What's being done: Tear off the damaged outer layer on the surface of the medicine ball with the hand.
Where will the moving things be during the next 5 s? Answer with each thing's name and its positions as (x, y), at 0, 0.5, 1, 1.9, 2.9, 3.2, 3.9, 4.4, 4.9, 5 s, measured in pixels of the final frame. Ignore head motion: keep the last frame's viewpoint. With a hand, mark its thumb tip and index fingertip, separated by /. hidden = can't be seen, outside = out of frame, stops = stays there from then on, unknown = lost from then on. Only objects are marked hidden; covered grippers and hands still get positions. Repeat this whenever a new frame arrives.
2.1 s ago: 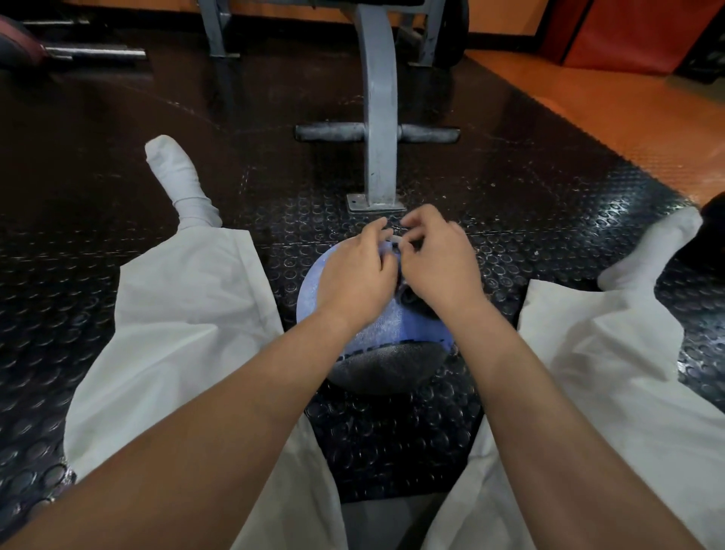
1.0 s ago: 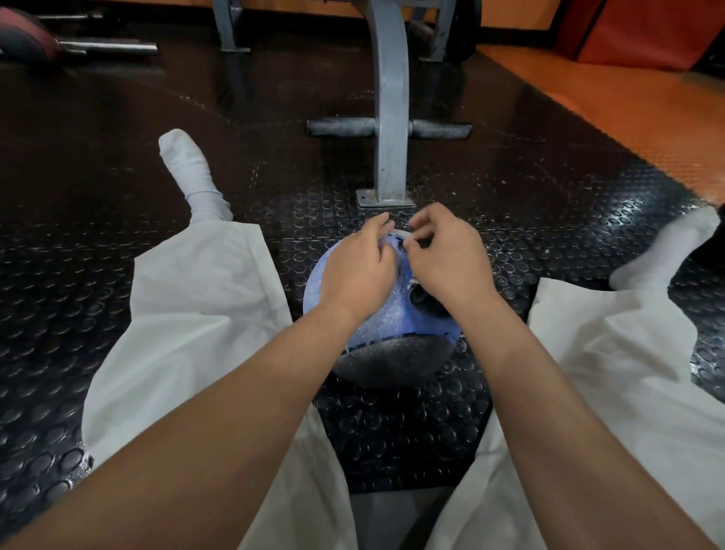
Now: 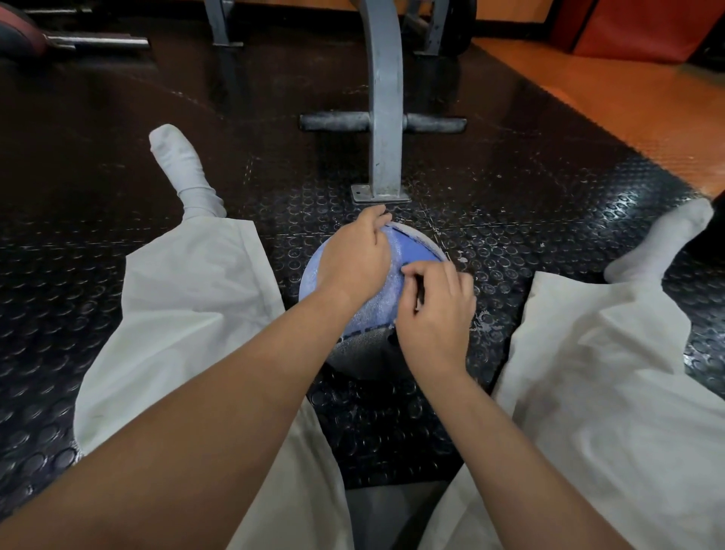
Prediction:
blue and black medicine ball: (378, 301) (380, 298) (380, 299) (383, 296) (395, 294) (395, 296) (387, 293) (380, 288) stops
black cloth: (426, 304) (420, 288) (426, 277) (432, 276) (461, 302) (447, 278) (439, 288) (426, 282) (408, 280) (412, 298)
left hand: (372, 225)/(379, 200) (372, 219)/(379, 201) (373, 222)/(384, 210) (381, 217)/(395, 217) (409, 209)/(419, 212) (405, 214)/(417, 213) (390, 211)/(404, 213) (370, 207)/(386, 208) (366, 205)/(379, 209) (363, 204)/(376, 208)
right hand: (410, 276)/(400, 272) (402, 273)/(399, 263) (410, 250)/(402, 246) (416, 243)/(403, 233) (440, 265)/(446, 262) (434, 224)/(439, 222) (420, 254)/(418, 250) (411, 249)/(410, 246) (403, 225)/(399, 221) (399, 260)/(399, 253)

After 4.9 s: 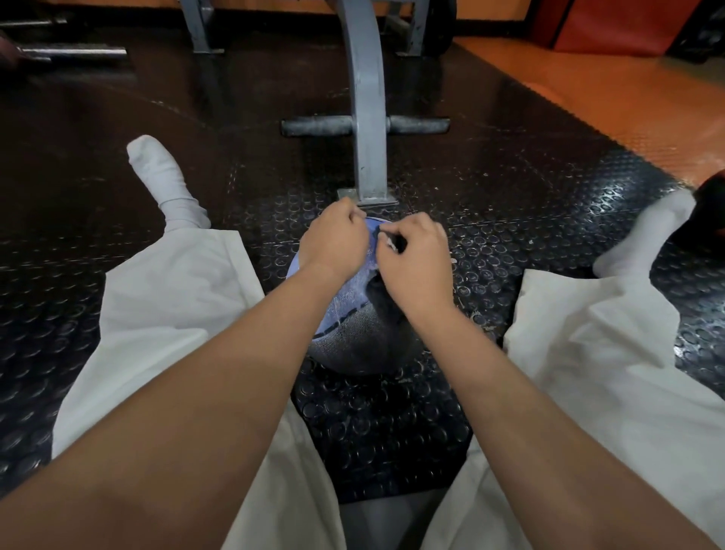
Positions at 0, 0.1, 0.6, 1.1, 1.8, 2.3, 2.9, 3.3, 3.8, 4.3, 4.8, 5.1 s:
blue and black medicine ball: (364, 296) (362, 294) (359, 294) (364, 295) (369, 295) (367, 297) (368, 295) (369, 294) (370, 297) (371, 304) (380, 306) (383, 310)
black cloth: (394, 287) (398, 305) (393, 297) (401, 290) (404, 320) (398, 318) (400, 303) (390, 314) (400, 313) (405, 290) (414, 292) (431, 294)
left hand: (348, 211)/(362, 215) (345, 211)/(359, 214) (340, 213)/(353, 216) (358, 211)/(366, 219) (369, 211)/(374, 228) (363, 211)/(371, 223) (363, 210)/(369, 223) (361, 211)/(367, 224) (363, 215)/(372, 208) (366, 223)/(374, 211) (380, 224)/(388, 224) (386, 229)/(396, 221)
right hand: (386, 231)/(382, 227) (383, 268)/(383, 260) (376, 261)/(376, 254) (391, 256)/(391, 254) (402, 287)/(400, 286) (393, 282)/(392, 284) (398, 258)/(397, 263) (384, 283)/(387, 288) (389, 293)/(394, 279) (392, 253)/(396, 233) (404, 236)/(396, 230) (425, 247)/(412, 246)

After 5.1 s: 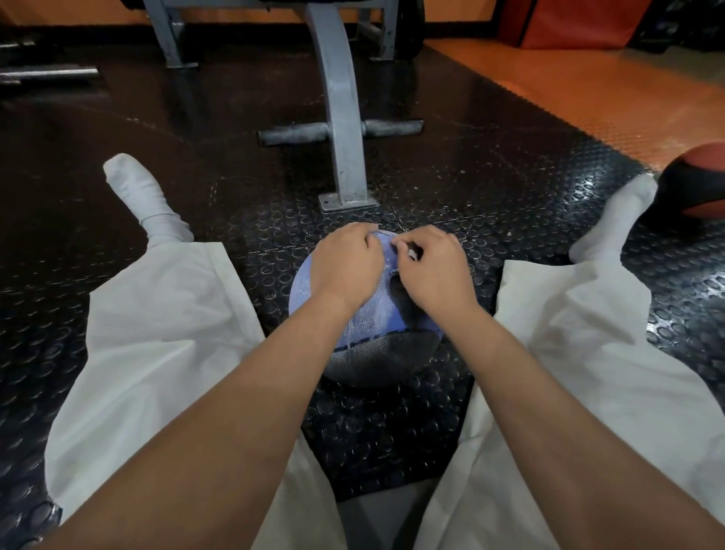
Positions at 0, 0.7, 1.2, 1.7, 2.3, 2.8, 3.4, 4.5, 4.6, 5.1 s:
blue and black medicine ball: (367, 308) (371, 312) (371, 314) (366, 310) (360, 309) (357, 304) (359, 305) (357, 294) (354, 295) (342, 292)
black cloth: (411, 289) (412, 265) (414, 272) (415, 291) (391, 298) (386, 315) (391, 309) (389, 316) (385, 304) (369, 320)
left hand: (364, 230)/(374, 221) (368, 237)/(371, 241) (368, 237)/(367, 227) (357, 232)/(355, 222) (343, 233)/(345, 222) (335, 227)/(345, 222) (332, 229)/(339, 220) (331, 223)/(351, 214) (326, 224)/(348, 215) (301, 225)/(325, 219)
right hand: (402, 244)/(390, 244) (386, 226)/(385, 213) (389, 235)/(389, 220) (400, 242)/(402, 232) (382, 241)/(370, 230) (377, 276)/(363, 274) (376, 265)/(377, 263) (376, 287)/(379, 279) (370, 271)/(375, 263) (343, 307)/(345, 290)

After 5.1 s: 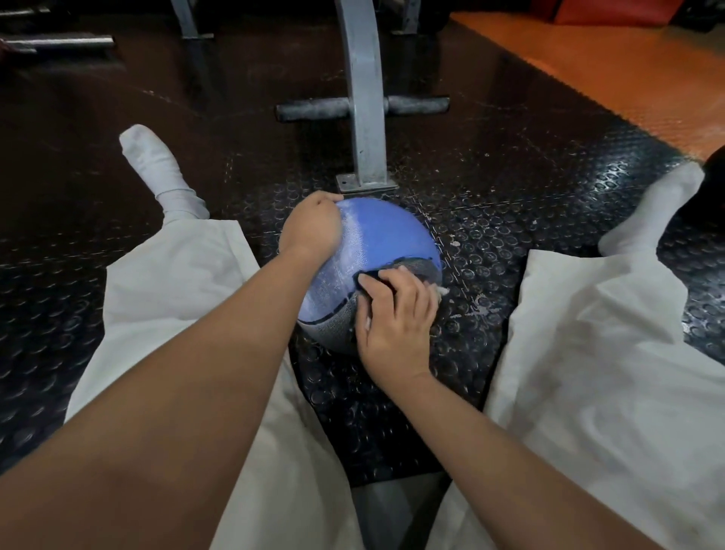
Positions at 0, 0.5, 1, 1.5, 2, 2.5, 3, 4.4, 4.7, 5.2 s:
blue and black medicine ball: (362, 276) (368, 270) (379, 260) (376, 256) (378, 254) (376, 253) (378, 255) (373, 275) (368, 277) (365, 277)
black cloth: (391, 306) (398, 271) (418, 250) (411, 250) (409, 260) (426, 298) (418, 287) (402, 283) (388, 286) (405, 297)
left hand: (322, 204)/(346, 199) (361, 189)/(371, 192) (391, 181)/(380, 189) (377, 178)/(367, 199) (380, 176)/(363, 197) (373, 176)/(357, 202) (382, 175)/(370, 203) (352, 199)/(367, 192) (338, 199)/(354, 193) (338, 199)/(356, 191)
right hand: (365, 291)/(367, 274) (394, 251)/(397, 240) (431, 210)/(433, 204) (435, 202)/(437, 196) (430, 214)/(430, 211) (375, 288)/(375, 282) (343, 301)/(344, 289) (376, 242)/(373, 244) (371, 228)/(366, 236) (380, 254)/(361, 250)

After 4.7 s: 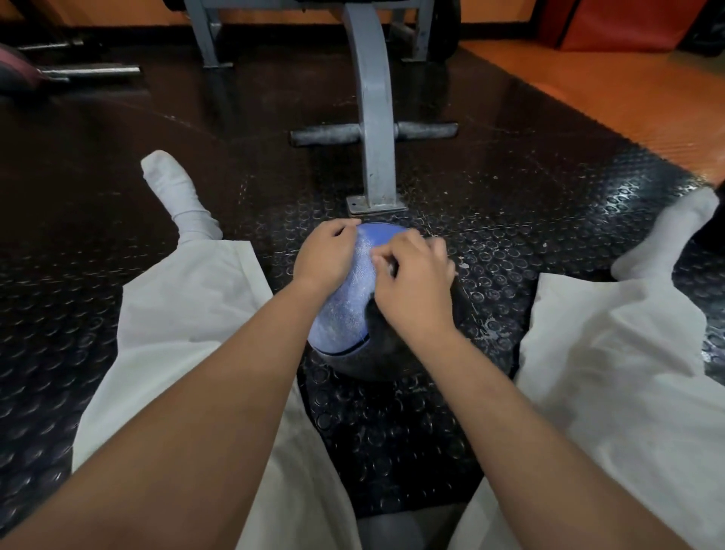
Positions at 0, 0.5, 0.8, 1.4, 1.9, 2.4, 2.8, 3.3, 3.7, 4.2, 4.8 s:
blue and black medicine ball: (376, 302) (374, 302) (384, 304) (396, 304) (398, 304) (394, 299) (397, 308) (401, 320) stops
black cloth: (397, 312) (413, 324) (405, 290) (413, 292) (413, 292) (416, 325) (423, 323) (415, 310) (423, 314) (435, 328) (431, 340)
left hand: (348, 224)/(363, 219) (348, 225)/(366, 217) (368, 223)/(384, 218) (383, 221)/(402, 220) (389, 222)/(408, 223) (390, 218)/(406, 218) (395, 226)/(400, 211) (393, 238)/(415, 231) (398, 237)/(417, 228) (396, 233)/(418, 234) (388, 234)/(409, 227)
right hand: (380, 255)/(375, 262) (389, 280)/(370, 276) (396, 231)/(379, 219) (413, 232)/(395, 220) (417, 234)/(401, 222) (413, 267)/(399, 268) (413, 277)/(413, 259) (418, 251)/(413, 240) (428, 257)/(424, 251) (442, 265)/(421, 255) (436, 279)/(418, 270)

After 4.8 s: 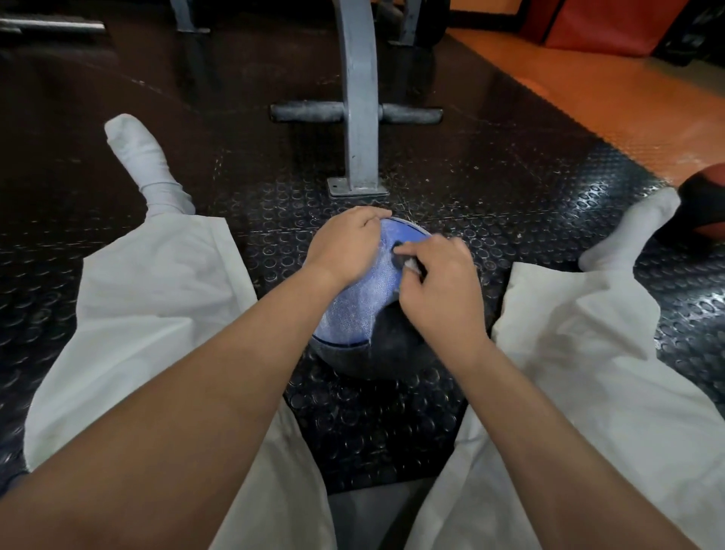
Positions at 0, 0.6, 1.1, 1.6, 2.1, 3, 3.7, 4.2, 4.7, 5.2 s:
blue and black medicine ball: (376, 299) (381, 297) (378, 294) (379, 292) (379, 295) (382, 318) (386, 317) (382, 305) (382, 301) (381, 299)
black cloth: (408, 320) (407, 313) (404, 298) (455, 306) (471, 301) (430, 341) (420, 306) (409, 298) (408, 300) (415, 324)
left hand: (369, 213)/(390, 208) (369, 208)/(392, 209) (363, 209)/(387, 211) (357, 209)/(379, 205) (364, 208)/(386, 206) (379, 243)/(391, 226) (375, 236)/(390, 223) (367, 221)/(381, 214) (360, 220)/(377, 211) (357, 215)/(375, 213)
right hand: (416, 259)/(397, 250) (383, 302)/(396, 264) (393, 276)/(395, 246) (456, 286)/(455, 267) (459, 291)/(459, 280) (433, 269)/(428, 265) (414, 231)/(414, 235) (398, 223)/(389, 219) (402, 229)/(391, 219) (405, 258)/(385, 242)

